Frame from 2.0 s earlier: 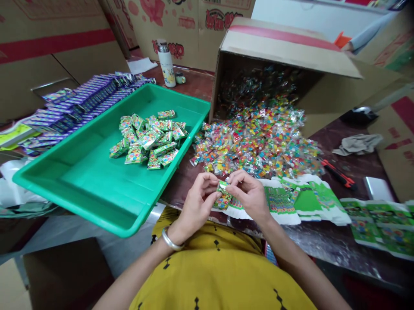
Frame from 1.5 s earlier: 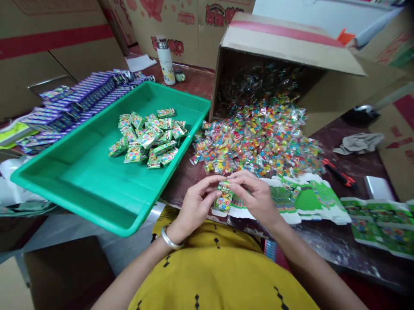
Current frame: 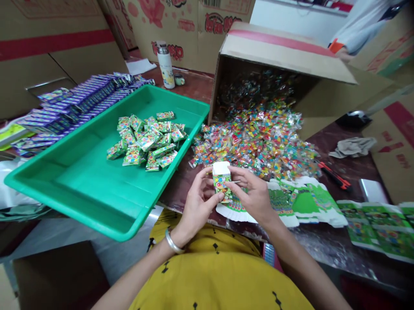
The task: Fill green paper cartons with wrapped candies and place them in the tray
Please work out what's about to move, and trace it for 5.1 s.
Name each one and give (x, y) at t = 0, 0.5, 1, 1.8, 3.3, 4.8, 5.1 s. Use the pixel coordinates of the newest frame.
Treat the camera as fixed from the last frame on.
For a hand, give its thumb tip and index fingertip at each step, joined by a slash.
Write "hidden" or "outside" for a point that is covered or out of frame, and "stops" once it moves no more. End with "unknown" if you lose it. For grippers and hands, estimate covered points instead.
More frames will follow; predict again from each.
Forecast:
green paper carton: (223, 184) (225, 191) (227, 191) (104, 144) stops
green paper carton: hidden hidden hidden (226, 194) (231, 202) (222, 194) (222, 195)
left hand: (225, 193)/(214, 169) (227, 196)/(222, 182) (225, 197)/(220, 174) (227, 201)/(218, 185) (235, 218)/(240, 196) (223, 195)/(220, 183) (223, 195)/(218, 183)
right hand: (228, 184)/(228, 168) (230, 180)/(236, 172) (227, 177)/(232, 181) (232, 185)/(234, 181) (233, 202)/(243, 202) (226, 193)/(227, 178) (226, 194)/(223, 180)

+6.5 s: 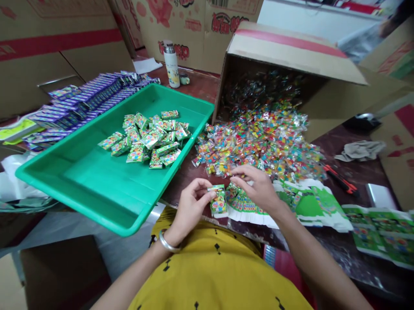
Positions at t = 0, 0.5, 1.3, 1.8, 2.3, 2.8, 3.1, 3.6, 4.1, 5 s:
green paper carton: (218, 200) (209, 184) (215, 180) (217, 182) (222, 192) (225, 190) (220, 198) (115, 175) stops
green paper carton: hidden hidden hidden hidden hidden hidden hidden (231, 193) (236, 194) (227, 211)
left hand: (217, 195)/(212, 191) (208, 191)/(207, 181) (213, 190)/(212, 183) (219, 192)/(210, 167) (224, 193)/(213, 178) (221, 195)/(217, 175) (220, 195)/(216, 181) (231, 205)/(222, 191) (229, 205)/(223, 194) (232, 209)/(238, 196)
right hand: (232, 182)/(228, 179) (232, 163)/(229, 164) (236, 166)/(235, 170) (225, 178)/(223, 165) (226, 179)/(230, 172) (223, 176)/(228, 180) (225, 186)/(223, 188) (238, 183)/(245, 184) (246, 180)/(249, 183) (231, 208)/(236, 200)

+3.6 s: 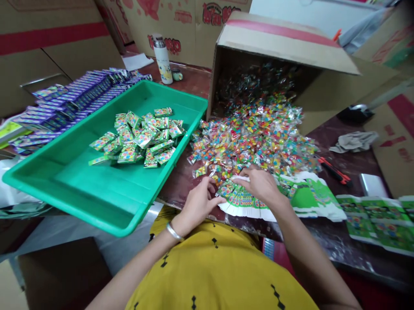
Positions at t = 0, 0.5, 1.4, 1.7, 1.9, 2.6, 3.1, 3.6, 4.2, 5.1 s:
green paper carton: (227, 189) (232, 189) (223, 206) (218, 187) (218, 190) (219, 195) (218, 194) (212, 188) (190, 167) (218, 182)
wrapped candy: hidden hidden hidden hidden hidden hidden hidden hidden (207, 179) (222, 160)
left hand: (227, 200)/(218, 187) (226, 200)/(219, 190) (226, 204)/(233, 191) (219, 188)/(221, 183) (216, 186)/(215, 181) (216, 190)/(215, 180) (216, 192)/(211, 183) (204, 181)/(202, 171) (195, 176)/(192, 167) (216, 188)/(219, 180)
right hand: (234, 178)/(241, 179) (241, 174)/(244, 177) (226, 203)/(231, 195) (228, 190)/(232, 177) (225, 186)/(227, 185) (227, 180)/(230, 180) (220, 178)/(226, 181) (226, 181)/(220, 167) (214, 191)/(206, 184) (231, 160)/(227, 162)

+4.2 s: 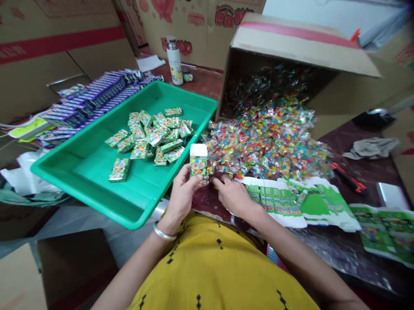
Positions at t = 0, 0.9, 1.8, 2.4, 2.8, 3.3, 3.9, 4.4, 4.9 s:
green paper carton: (199, 165) (226, 182) (226, 189) (227, 191) (212, 180) (129, 180) stops
wrapped candy: (213, 178) (231, 160) hidden hidden hidden hidden hidden hidden hidden
left hand: (203, 174)/(200, 165) (224, 188)/(226, 180) (227, 190)/(219, 174) (224, 193)/(221, 171) (208, 178)/(201, 164) (235, 205)/(230, 189) (231, 198)/(239, 190) (233, 202)/(238, 198) (228, 192)/(223, 173)
right hand: (220, 190)/(212, 183) (239, 160)/(236, 162) (230, 179)/(235, 170) (227, 174)/(232, 181) (245, 172)/(241, 159) (239, 185)/(243, 179) (246, 178)/(245, 173) (235, 198)/(242, 195) (233, 185)/(236, 172)

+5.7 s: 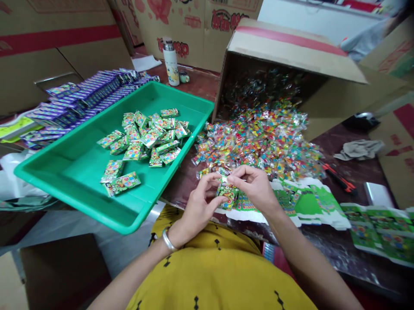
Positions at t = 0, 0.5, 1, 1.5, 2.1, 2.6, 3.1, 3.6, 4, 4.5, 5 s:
green paper carton: (226, 194) (228, 197) (223, 205) (204, 180) (221, 184) (223, 192) (223, 192) (221, 198) (164, 151) hidden hidden
left hand: (226, 197)/(221, 177) (229, 203)/(228, 182) (226, 204)/(225, 189) (206, 186)/(198, 175) (220, 191)/(218, 184) (225, 197)/(222, 183) (222, 197)/(216, 178) (223, 199)/(221, 184) (177, 164)/(181, 157) (229, 206)/(226, 185) (229, 199)/(233, 186)
right hand: (228, 179)/(233, 182) (232, 183)/(235, 189) (230, 201)/(229, 195) (233, 182)/(230, 182) (230, 172)/(227, 176) (227, 186)/(228, 186) (223, 182)/(227, 180) (226, 190)/(223, 189) (253, 166)/(249, 164) (237, 181)/(235, 177) (242, 182)/(239, 172)

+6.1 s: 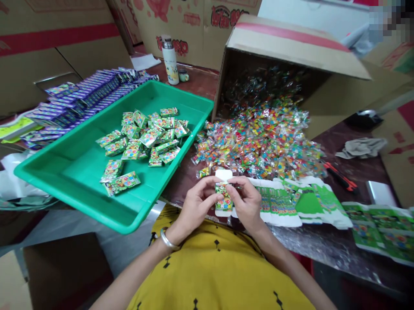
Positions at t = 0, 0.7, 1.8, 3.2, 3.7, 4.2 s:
green paper carton: (224, 195) (226, 196) (197, 176) (221, 193) (221, 192) (193, 169)
left hand: (224, 196)/(222, 184) (225, 198)/(219, 182) (199, 185)/(196, 173) (221, 193)/(212, 180) (219, 195)/(218, 176) (192, 171)/(194, 166)
right hand: (229, 187)/(228, 183) (227, 181)/(231, 184) (217, 176)/(216, 171) (223, 180)/(228, 178) (225, 178)/(228, 185) (245, 168)/(243, 158)

